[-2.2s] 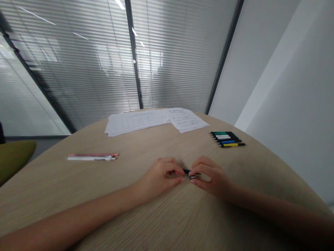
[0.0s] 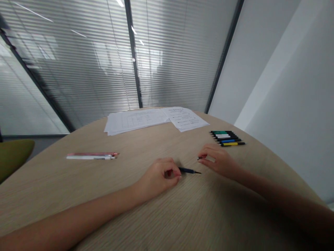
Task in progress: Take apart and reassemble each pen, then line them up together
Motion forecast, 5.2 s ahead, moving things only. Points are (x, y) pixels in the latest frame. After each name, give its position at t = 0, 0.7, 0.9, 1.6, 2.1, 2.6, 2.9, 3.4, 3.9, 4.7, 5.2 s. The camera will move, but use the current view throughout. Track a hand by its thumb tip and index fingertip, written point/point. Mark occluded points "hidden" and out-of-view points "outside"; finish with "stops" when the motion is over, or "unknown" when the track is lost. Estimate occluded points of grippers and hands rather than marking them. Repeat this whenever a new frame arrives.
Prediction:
dark blue pen barrel: (174, 168) (174, 168) (174, 168) (174, 168) (174, 169) (174, 168) (174, 169) (164, 155) (168, 157) (176, 162) (183, 173)
silver cone pen tip: (199, 159) (210, 159) stops
pen ink refill: (197, 172) (197, 172) (197, 172) (197, 172) (198, 173) (197, 172) (196, 172) (195, 166) (204, 161) (190, 166) (190, 166)
small metal pen spring: (182, 177) (184, 181) (187, 181) (188, 182) (205, 160) stops
left hand: (177, 177)/(178, 181) (180, 182)/(180, 185) (181, 183)/(182, 186) (182, 183)/(183, 187) (175, 174)/(177, 168) (175, 173)/(176, 169) (174, 171)/(176, 170) (163, 155)/(165, 154) (165, 158)/(167, 157) (172, 164)/(177, 165) (176, 194)/(196, 199)
right hand: (199, 160)/(201, 160) (213, 157)/(212, 160) (209, 160)/(203, 158) (196, 180)/(197, 185) (209, 160)/(211, 165) (205, 162)/(207, 165) (198, 173)/(199, 175) (213, 170)/(214, 174) (210, 170)/(211, 173) (201, 164)/(192, 166) (190, 177)/(188, 189)

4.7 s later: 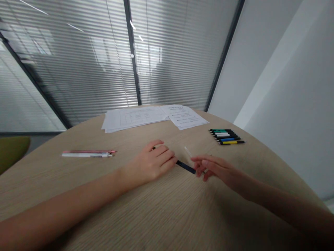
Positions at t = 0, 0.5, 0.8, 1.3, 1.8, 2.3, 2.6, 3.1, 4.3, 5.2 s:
dark blue pen barrel: (175, 160) (182, 172) (182, 169) (182, 168) (178, 163) (178, 165) (182, 162) (174, 153) (171, 156) (158, 144)
left hand: (170, 162)/(176, 163) (175, 193)/(195, 198) (174, 193)/(188, 197) (180, 194)/(186, 186) (178, 188)/(187, 185) (181, 182)/(183, 175) (171, 159)/(181, 149) (179, 159)/(182, 161) (176, 159)/(174, 160) (157, 141)/(160, 145)
right hand: (200, 162)/(191, 165) (189, 175)/(186, 187) (187, 178)/(184, 190) (188, 175)/(184, 188) (187, 174)/(184, 191) (189, 179)/(184, 195) (193, 183)/(185, 187) (187, 181)/(178, 177) (201, 167)/(191, 168) (208, 166)/(199, 168)

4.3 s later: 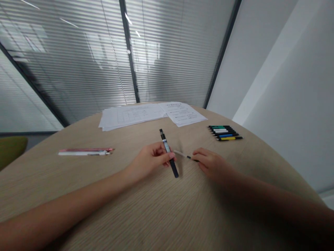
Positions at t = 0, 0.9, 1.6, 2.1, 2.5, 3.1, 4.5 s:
dark blue pen barrel: (169, 153) (155, 141) (170, 156) (175, 152) (179, 159) (168, 144) (175, 151)
pen ink refill: (189, 158) (190, 156) (199, 169) (204, 153) (205, 154) (187, 128) (198, 147)
small metal pen spring: (203, 155) (203, 155) (203, 155) (203, 155) (203, 155) (203, 155) (204, 145)
left hand: (174, 155)/(172, 157) (155, 138)/(158, 142) (176, 157)/(173, 155) (171, 156)/(170, 152) (172, 166)/(177, 159) (165, 151)/(169, 152) (167, 155)/(172, 152)
right hand: (199, 163)/(189, 164) (206, 162)/(197, 164) (197, 169)/(192, 165) (202, 155)/(199, 155) (201, 156)/(198, 156) (202, 152)/(200, 150) (205, 147)/(203, 149)

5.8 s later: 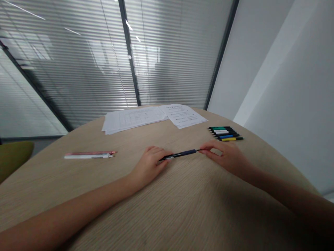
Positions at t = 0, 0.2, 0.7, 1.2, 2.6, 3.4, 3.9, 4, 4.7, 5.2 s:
dark blue pen barrel: (177, 155) (178, 156) (179, 156) (176, 150) (181, 156) (179, 166) (178, 166) (178, 166) (178, 162) (176, 161)
silver cone pen tip: hidden hidden hidden (209, 154) (204, 151) (200, 159) (199, 160) (200, 161) (199, 156) (198, 156)
pen ink refill: (198, 150) (200, 151) (200, 151) (197, 139) hidden hidden hidden hidden hidden hidden
small metal pen spring: (199, 150) (201, 151) (201, 151) (197, 139) hidden hidden hidden hidden hidden hidden
left hand: (169, 160)/(173, 157) (170, 161)/(174, 157) (169, 160)/(174, 157) (169, 157)/(172, 156) (171, 162)/(173, 161) (173, 170)/(171, 170) (172, 170)/(171, 171) (172, 170)/(171, 171) (171, 166)/(169, 167) (170, 165)/(168, 165)
right hand: (203, 151)/(200, 151) (202, 152)/(201, 152) (207, 149)/(201, 144) (212, 155)/(207, 154) (208, 152)/(204, 152) (199, 161)/(197, 161) (198, 161)/(201, 166) (198, 159)/(204, 169) (199, 153)/(203, 161) (200, 158)/(196, 156)

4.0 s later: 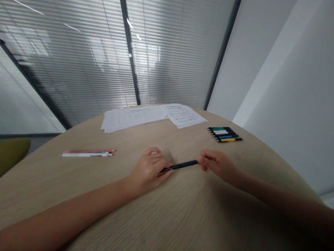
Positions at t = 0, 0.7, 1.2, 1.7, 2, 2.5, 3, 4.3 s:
right hand: (198, 159)/(203, 169) (199, 153)/(203, 162) (200, 158)/(196, 156) (198, 160)/(196, 162) (198, 161)/(198, 164) (197, 161)/(206, 174) (195, 159)/(198, 176) (198, 161)/(200, 167)

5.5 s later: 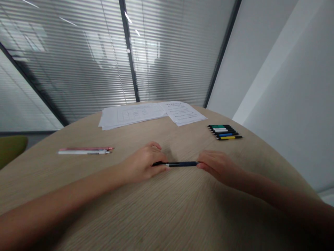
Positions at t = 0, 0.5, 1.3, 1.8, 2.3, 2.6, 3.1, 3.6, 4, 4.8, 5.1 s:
dark blue pen barrel: (175, 165) (175, 165) (174, 166) (174, 163) (174, 160) (175, 159) (175, 163) (175, 161) (175, 162) (174, 164) (179, 175)
silver cone pen tip: (198, 163) (198, 164) (199, 168) (200, 171) (198, 161) (199, 159) (199, 161) (198, 162) (199, 165) (204, 183) (206, 191)
left hand: (170, 168)/(167, 170) (169, 167)/(163, 178) (168, 161)/(164, 166) (166, 158)/(162, 164) (168, 159)/(161, 162) (167, 159)/(161, 164) (167, 160)/(162, 166) (168, 159)/(162, 164) (165, 159)/(162, 164) (163, 157)/(162, 164) (172, 170)/(171, 174)
right hand: (198, 163)/(201, 170) (198, 166)/(197, 165) (193, 173)/(201, 185) (195, 163)/(193, 184) (199, 163)/(197, 164) (197, 162)/(197, 160) (198, 161)/(201, 171) (196, 167)/(197, 166) (197, 160)/(199, 173) (194, 175)/(202, 190) (199, 174)/(189, 187)

